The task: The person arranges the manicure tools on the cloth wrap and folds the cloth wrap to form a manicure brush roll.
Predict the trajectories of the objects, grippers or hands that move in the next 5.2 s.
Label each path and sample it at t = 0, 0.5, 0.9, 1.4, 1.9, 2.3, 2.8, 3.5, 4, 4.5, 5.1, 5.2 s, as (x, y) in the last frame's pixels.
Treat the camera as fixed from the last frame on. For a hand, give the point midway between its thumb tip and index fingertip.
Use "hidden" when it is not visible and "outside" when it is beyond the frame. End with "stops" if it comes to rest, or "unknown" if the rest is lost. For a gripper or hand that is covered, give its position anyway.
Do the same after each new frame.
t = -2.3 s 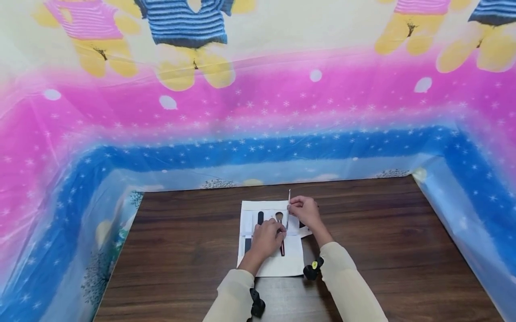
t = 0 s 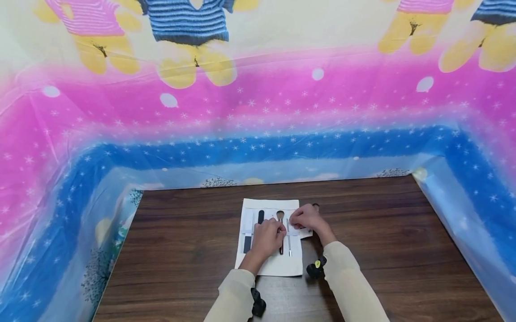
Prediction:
red-handled brush: (316, 209) (318, 225) (317, 209) (293, 207) (291, 220) (292, 212) (293, 217) (293, 229) (294, 214) stops
left hand: (279, 229) (280, 227) (285, 228) (285, 229) (285, 229) (285, 229) (285, 228) (285, 227) (282, 225) (243, 192) (240, 198) (241, 198)
right hand: (285, 216) (312, 217) (309, 203) (287, 202) (286, 213) (284, 206) (285, 204) (290, 220) (294, 212) (302, 250) (293, 260) (294, 260)

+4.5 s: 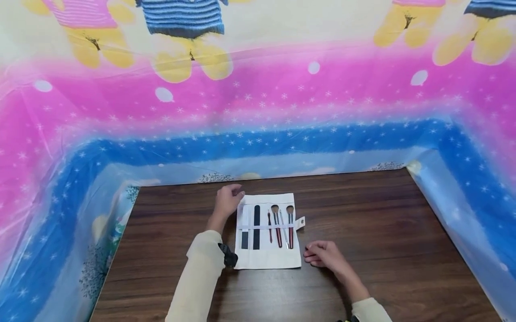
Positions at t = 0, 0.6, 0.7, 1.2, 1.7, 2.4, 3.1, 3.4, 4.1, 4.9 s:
white cloth roll-up wrap: (268, 231) (268, 231) (267, 231) (281, 225) (291, 228) (291, 229) (288, 228) (288, 228) (287, 227) (286, 233)
left hand: (240, 188) (237, 193) (238, 194) (237, 210) (252, 251) (252, 245) (250, 236) (255, 236) (256, 242) (246, 223)
right hand: (299, 243) (290, 254) (292, 254) (313, 217) (309, 194) (323, 241) (317, 230) (314, 230) (313, 235) (309, 219)

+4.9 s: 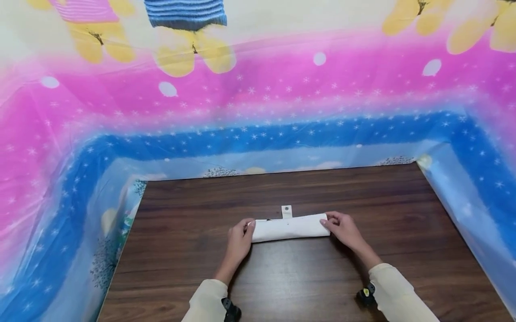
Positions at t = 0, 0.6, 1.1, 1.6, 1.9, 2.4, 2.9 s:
left hand: (250, 218) (269, 222) (274, 223) stops
right hand: (314, 215) (303, 217) (284, 205) (282, 213) (282, 220) (284, 227) (285, 223)

